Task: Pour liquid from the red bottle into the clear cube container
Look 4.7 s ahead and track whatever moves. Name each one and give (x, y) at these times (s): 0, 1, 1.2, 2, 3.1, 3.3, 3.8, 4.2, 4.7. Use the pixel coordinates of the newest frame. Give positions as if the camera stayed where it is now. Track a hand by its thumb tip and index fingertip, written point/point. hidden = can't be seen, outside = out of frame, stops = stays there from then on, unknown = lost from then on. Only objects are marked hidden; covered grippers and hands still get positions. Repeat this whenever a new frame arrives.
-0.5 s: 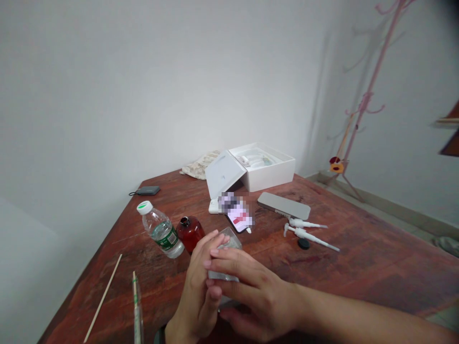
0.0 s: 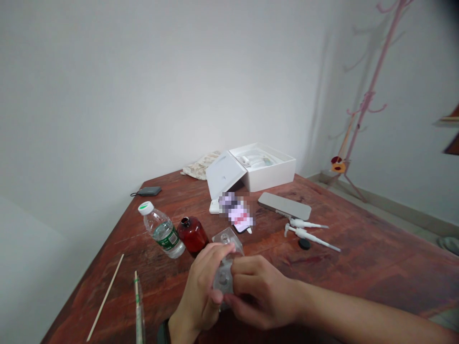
clear frosted cube container: (223, 282) (222, 283) (221, 285) (216, 275) (213, 272) (211, 273) (210, 271) stops
left hand: (222, 307)/(237, 251) (231, 282)/(224, 272) (230, 321)/(225, 272) (224, 302)/(217, 250) (182, 245)/(183, 230) (185, 239)/(177, 224) (198, 238)/(184, 222) (204, 242)/(190, 226) (206, 245)/(193, 226)
right hand: (226, 302)/(241, 311) (228, 312)/(245, 315) (229, 312)/(241, 315) (227, 308)/(224, 240) (224, 311)/(220, 254) (221, 308)/(217, 254) (222, 307)/(216, 253) (222, 303)/(219, 251) (220, 300)/(218, 251)

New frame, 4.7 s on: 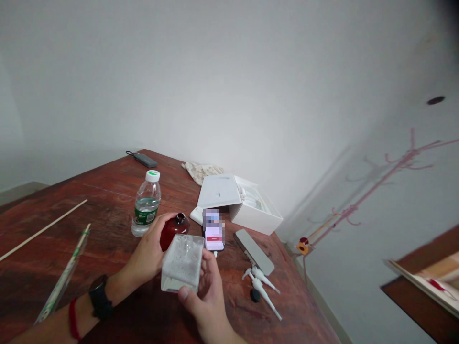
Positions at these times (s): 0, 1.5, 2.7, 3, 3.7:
clear frosted cube container: (183, 264) (178, 264) (181, 264) (182, 262) (201, 255)
left hand: (180, 240)/(179, 216) (179, 238)/(177, 214) (179, 236)/(173, 211) (179, 235)/(174, 211) (180, 236)/(173, 204)
right hand: (179, 296)/(190, 252) (173, 299)/(188, 254) (177, 297)/(189, 256) (176, 298)/(190, 256) (201, 285)/(204, 248)

